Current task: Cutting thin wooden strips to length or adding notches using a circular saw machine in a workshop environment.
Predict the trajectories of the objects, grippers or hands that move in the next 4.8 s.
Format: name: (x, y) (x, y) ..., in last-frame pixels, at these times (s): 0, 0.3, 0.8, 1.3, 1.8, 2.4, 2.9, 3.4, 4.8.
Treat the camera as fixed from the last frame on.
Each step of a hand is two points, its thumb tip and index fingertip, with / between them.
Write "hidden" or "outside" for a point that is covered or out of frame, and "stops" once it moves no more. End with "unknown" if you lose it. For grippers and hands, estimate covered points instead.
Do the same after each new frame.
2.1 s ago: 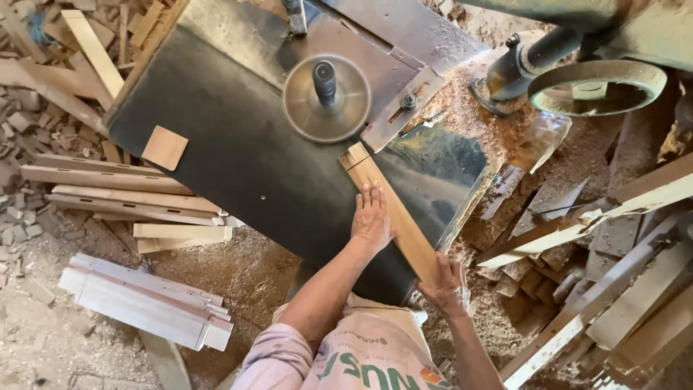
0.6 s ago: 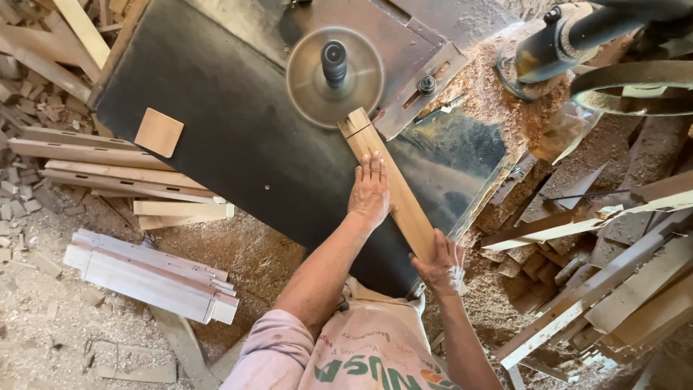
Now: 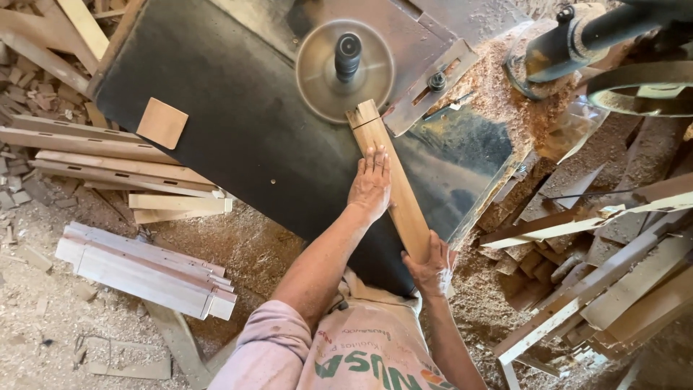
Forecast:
tan wooden plank with tenon ends: (394, 186) (391, 186) (389, 187) (392, 189) (396, 236) (415, 259) (409, 219) (401, 200) (398, 187)
left hand: (393, 208)/(386, 159) (389, 207)/(384, 159) (386, 209)/(383, 158) (389, 207)/(383, 157) (407, 252)/(391, 205) (423, 241)/(397, 228) (415, 235)/(401, 191) (407, 218)/(394, 172) (401, 205)/(388, 158)
right hand: (402, 254)/(431, 229) (397, 255)/(425, 231) (391, 258)/(421, 235) (396, 258)/(425, 231) (392, 312)/(427, 280) (421, 326)/(434, 298) (423, 290)/(443, 263) (419, 271)/(441, 243) (414, 260)/(435, 233)

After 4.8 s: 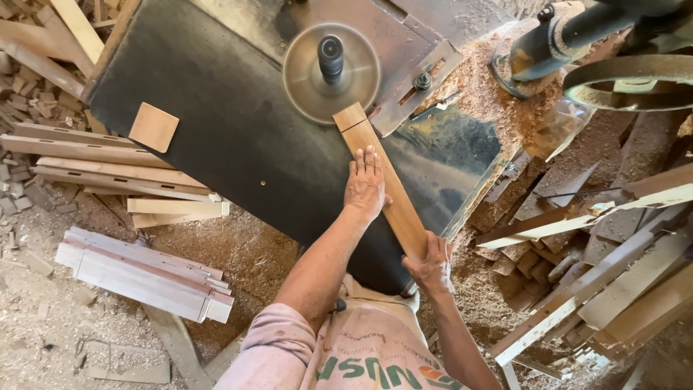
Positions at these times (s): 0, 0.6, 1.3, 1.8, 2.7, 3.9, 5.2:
tan wooden plank with tenon ends: (387, 186) (382, 183) (384, 192) (408, 256) (322, 295) (267, 357) outside
left hand: (390, 204)/(376, 157) (387, 200)/(375, 155) (387, 214)/(378, 166) (374, 249)/(366, 227) (250, 329)/(236, 283) outside/(271, 389) (435, 340)/(434, 320)
right hand: (403, 259)/(424, 231) (399, 258)/(422, 229) (397, 273)/(419, 244) (428, 324)/(419, 300) (396, 326)/(388, 294) (268, 326)/(263, 319) outside

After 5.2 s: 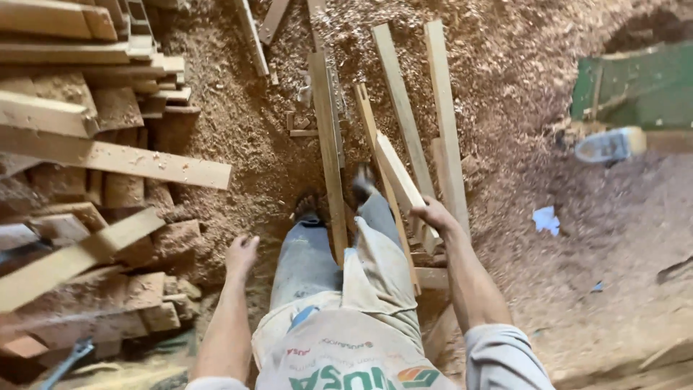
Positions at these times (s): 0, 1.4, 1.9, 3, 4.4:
tan wooden plank with tenon ends: (404, 182) (391, 82) (382, 58) (378, 56) (386, 65)
left hand: (260, 236)/(249, 237) (435, 103)/(402, 90) (421, 74)/(393, 69) (409, 60)/(386, 58) (394, 125)/(376, 133)
right hand: (404, 211)/(410, 199) (394, 95)/(407, 112) (391, 67)/(392, 82) (381, 68)/(382, 83) (398, 58)/(394, 85)

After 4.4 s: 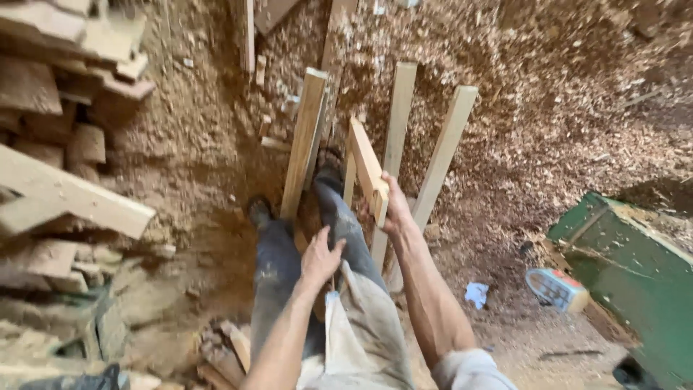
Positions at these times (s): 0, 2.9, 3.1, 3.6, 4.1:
tan wooden plank with tenon ends: (368, 168) outside outside outside outside
right hand: (382, 172)/(368, 190) (228, 386)/(227, 379) (213, 372)/(207, 368) outside/(185, 389) outside

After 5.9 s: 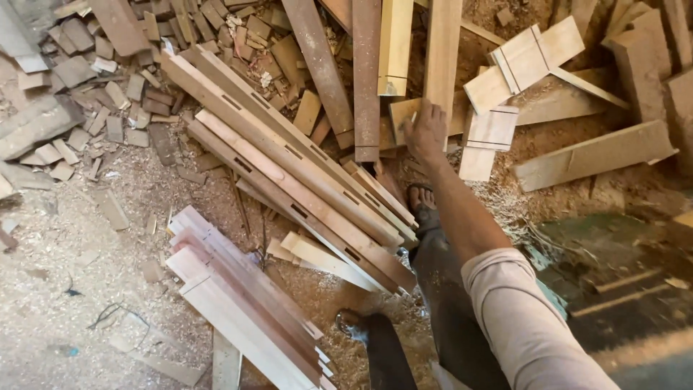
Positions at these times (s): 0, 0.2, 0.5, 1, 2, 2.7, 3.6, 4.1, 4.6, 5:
tan wooden plank with tenon ends: (442, 60) (457, 48) stops
yellowish wooden plank with scored ends: (395, 43) (395, 43) (392, 55) (333, 318) outside outside outside outside outside outside
right hand: (409, 119)/(425, 98) (381, 92)/(413, 72) (383, 87)/(415, 71) (362, 388)/(350, 350) outside outside outside outside outside outside

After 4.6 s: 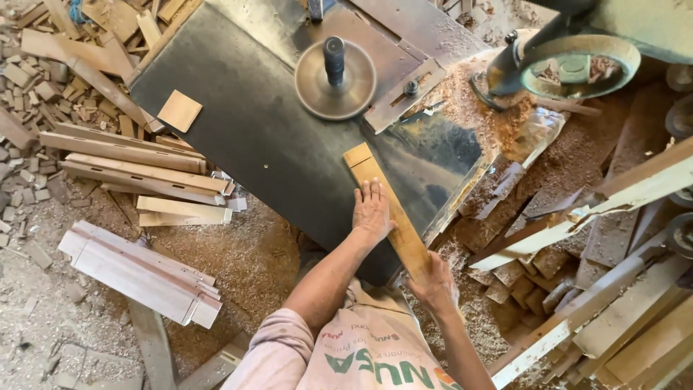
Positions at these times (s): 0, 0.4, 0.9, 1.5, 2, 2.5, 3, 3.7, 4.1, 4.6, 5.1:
yellowish wooden plank with scored ends: (391, 217) (395, 213) (394, 202) (395, 202) (394, 194) (390, 192) (389, 188) (383, 182) (380, 179) stops
left hand: (396, 227)/(380, 187) (396, 216)/(381, 172) (397, 209)/(381, 165) unknown
right hand: (403, 282)/(427, 252) (414, 285)/(430, 254) (416, 272)/(431, 241) (417, 269)/(435, 238) (416, 264)/(432, 233) (413, 262)/(430, 230) (412, 259)/(430, 228) (402, 254)/(423, 224) (398, 252)/(420, 222) (389, 252)/(412, 223) (380, 254)/(407, 226)

